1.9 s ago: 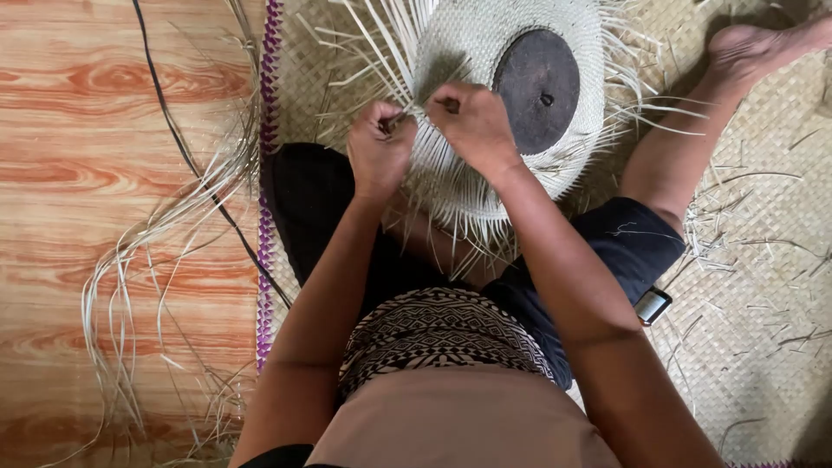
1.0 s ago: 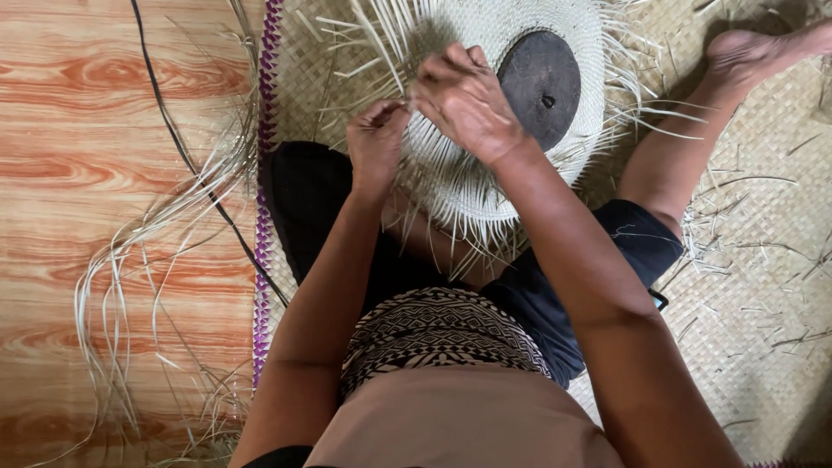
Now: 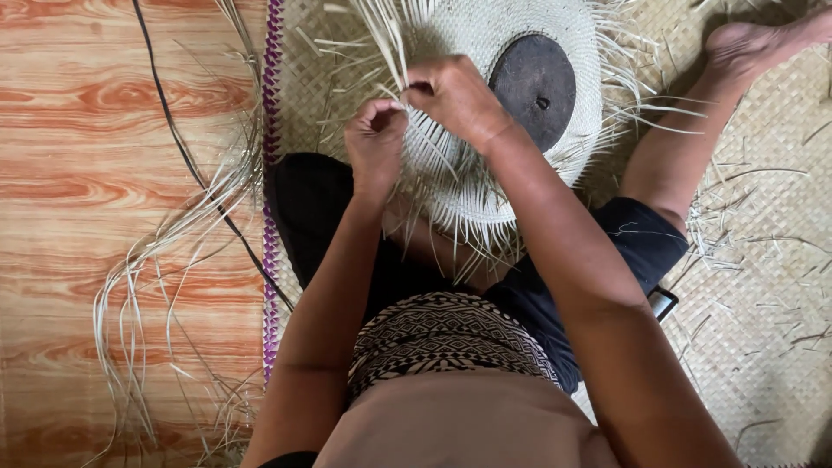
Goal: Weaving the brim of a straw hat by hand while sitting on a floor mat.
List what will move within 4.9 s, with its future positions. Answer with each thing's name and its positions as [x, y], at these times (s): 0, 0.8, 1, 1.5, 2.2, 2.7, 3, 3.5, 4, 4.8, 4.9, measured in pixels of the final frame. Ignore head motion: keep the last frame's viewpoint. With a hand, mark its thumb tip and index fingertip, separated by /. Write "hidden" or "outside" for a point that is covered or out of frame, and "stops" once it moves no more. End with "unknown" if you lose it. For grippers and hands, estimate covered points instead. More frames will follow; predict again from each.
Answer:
left hand: [402, 119]/[403, 110] [411, 118]/[413, 110] [410, 118]/[412, 110] [406, 107]/[402, 111] [407, 118]/[404, 110] [392, 113]/[396, 107] [390, 136]/[395, 130] [385, 127]/[372, 115] [397, 105]/[389, 94] [399, 115]/[398, 112] [400, 117]/[394, 116]
right hand: [407, 88]/[409, 95] [409, 73]/[410, 85] [416, 100]/[418, 106] [427, 101]/[411, 96] [419, 138]/[426, 123] [421, 126]/[418, 125] [418, 123]/[418, 124] [419, 120]/[420, 126] [416, 129]/[411, 134] [430, 98]/[425, 107] [426, 93]/[418, 104]

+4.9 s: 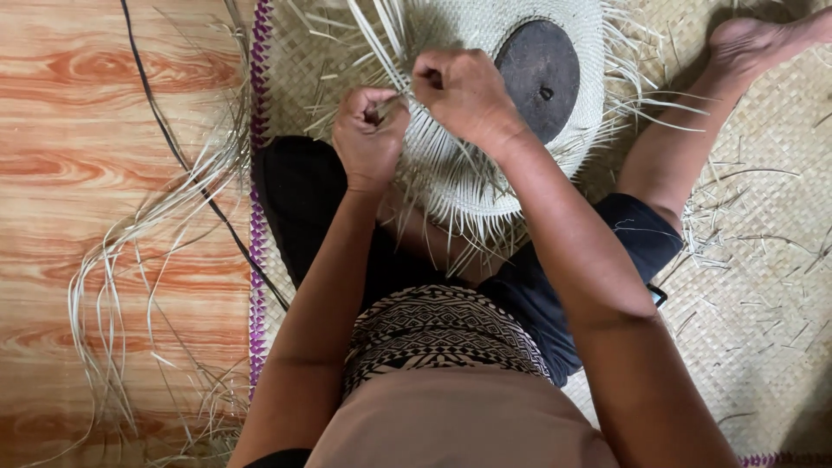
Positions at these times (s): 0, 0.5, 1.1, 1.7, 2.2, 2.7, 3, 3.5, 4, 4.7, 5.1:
left hand: [400, 104]/[393, 103] [398, 111]/[398, 104] [399, 107]/[399, 96] [395, 112]/[398, 103] [397, 102]/[401, 97] [400, 107]/[398, 91] [405, 103]/[410, 99] [405, 102]/[410, 101] [409, 104]/[412, 97] [408, 103]/[411, 98] [404, 99]/[402, 90]
right hand: [427, 80]/[419, 91] [431, 81]/[430, 92] [454, 84]/[434, 68] [397, 88]/[406, 94] [413, 89]/[407, 88] [409, 88]/[420, 103] [422, 97]/[415, 89] [419, 72]/[413, 82] [412, 81]/[405, 83] stops

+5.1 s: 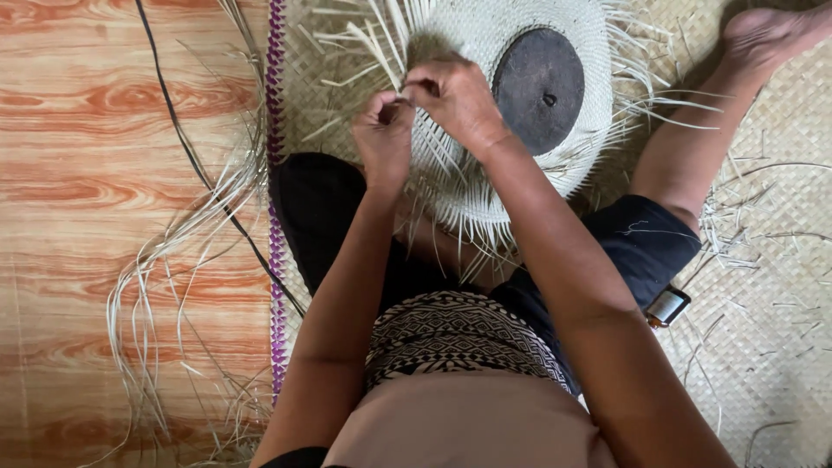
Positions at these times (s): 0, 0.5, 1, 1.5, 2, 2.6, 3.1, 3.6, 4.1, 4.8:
left hand: [408, 108]/[406, 99] [407, 100]/[409, 120] [425, 111]/[422, 93] [408, 110]/[409, 106] [405, 111]/[406, 109] [409, 113]/[409, 105] [411, 111]/[415, 103] [408, 109]/[412, 104] [407, 106]/[408, 96] [413, 103]/[413, 100]
right hand: [412, 86]/[410, 91] [434, 128]/[426, 130] [425, 99]/[416, 84] [424, 125]/[432, 126] [443, 109]/[433, 114] [442, 84]/[443, 92] [412, 85]/[406, 82] [416, 75]/[425, 89] [434, 97]/[434, 105] [421, 70]/[424, 84]

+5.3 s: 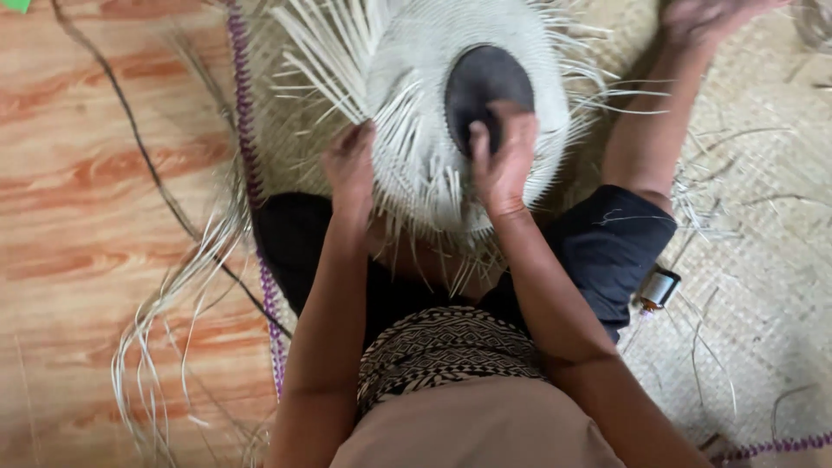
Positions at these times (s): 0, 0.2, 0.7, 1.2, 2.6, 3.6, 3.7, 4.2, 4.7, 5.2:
woven straw hat with dark round top: [468, 109] [482, 113] [524, 127] [511, 136] [505, 132] [512, 129] [511, 128] [508, 133] [513, 112] [466, 116]
small brown bottle with pale label: [657, 289] hidden hidden hidden hidden hidden hidden [661, 310] [638, 196] [638, 196]
left hand: [376, 127]/[373, 129] [389, 125]/[386, 127] [424, 143]/[415, 145] [419, 164]/[410, 162] [431, 170]/[421, 162] [432, 165]/[425, 157] [434, 160]/[425, 152] [420, 159]/[415, 148] [411, 151]/[408, 138] [377, 140]/[376, 133]
right hand: [468, 128]/[476, 115] [500, 109]/[516, 119] [543, 123]/[544, 140] [532, 128]/[534, 148] [687, 186]/[672, 187] [714, 296]/[691, 289] [671, 290]/[667, 275] [633, 297]/[648, 313] [674, 277]/[697, 278] [495, 97]/[508, 101]

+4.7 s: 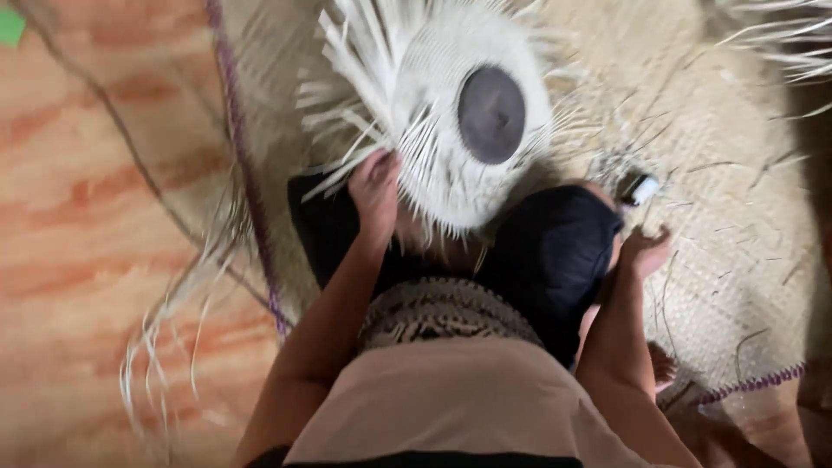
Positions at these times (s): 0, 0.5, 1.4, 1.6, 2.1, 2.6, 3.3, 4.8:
woven straw hat with dark round top: [471, 114] [431, 125] [450, 130] [445, 135] [444, 131] [441, 131] [435, 130] [442, 131]
left hand: [390, 164]/[385, 153] [360, 160]/[357, 154] [378, 156]/[369, 149] [376, 161]/[366, 154] [370, 151]/[365, 145] [346, 155]/[349, 152] [359, 159]/[355, 158] [364, 158]/[364, 155]
right hand: [638, 229]/[657, 226] [452, 104]/[464, 105] [482, 128]/[484, 127] [467, 121]/[475, 127] [370, 152]/[365, 150] [372, 171]/[374, 169] [376, 139]/[370, 144] [368, 151]/[377, 152]

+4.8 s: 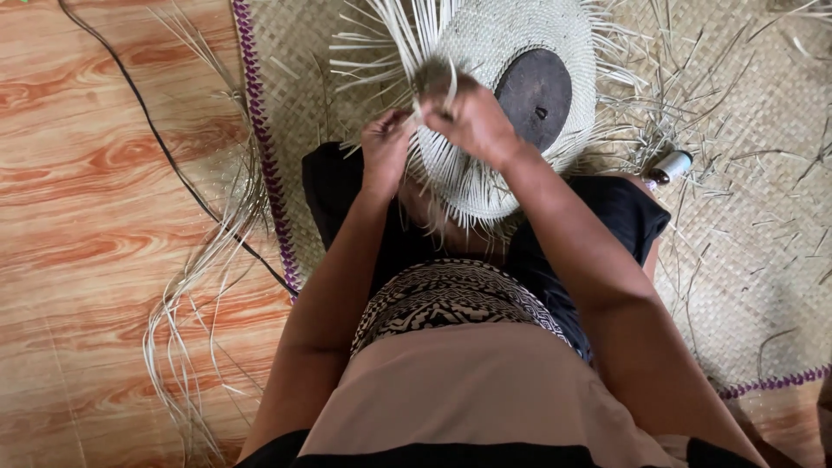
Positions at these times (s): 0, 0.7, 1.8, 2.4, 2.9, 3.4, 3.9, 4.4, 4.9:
left hand: [415, 121]/[415, 117] [417, 121]/[416, 111] [415, 117]/[416, 110] [423, 120]/[422, 107] [408, 104]/[413, 111] [403, 112]/[403, 109] [417, 119]/[412, 109] stops
right hand: [424, 114]/[434, 117] [415, 88]/[414, 85] [427, 109]/[427, 115] [420, 109]/[419, 103] [411, 140]/[411, 132] [435, 117]/[430, 118] [452, 86]/[447, 94] [424, 108]/[428, 95] [435, 108]/[433, 108]

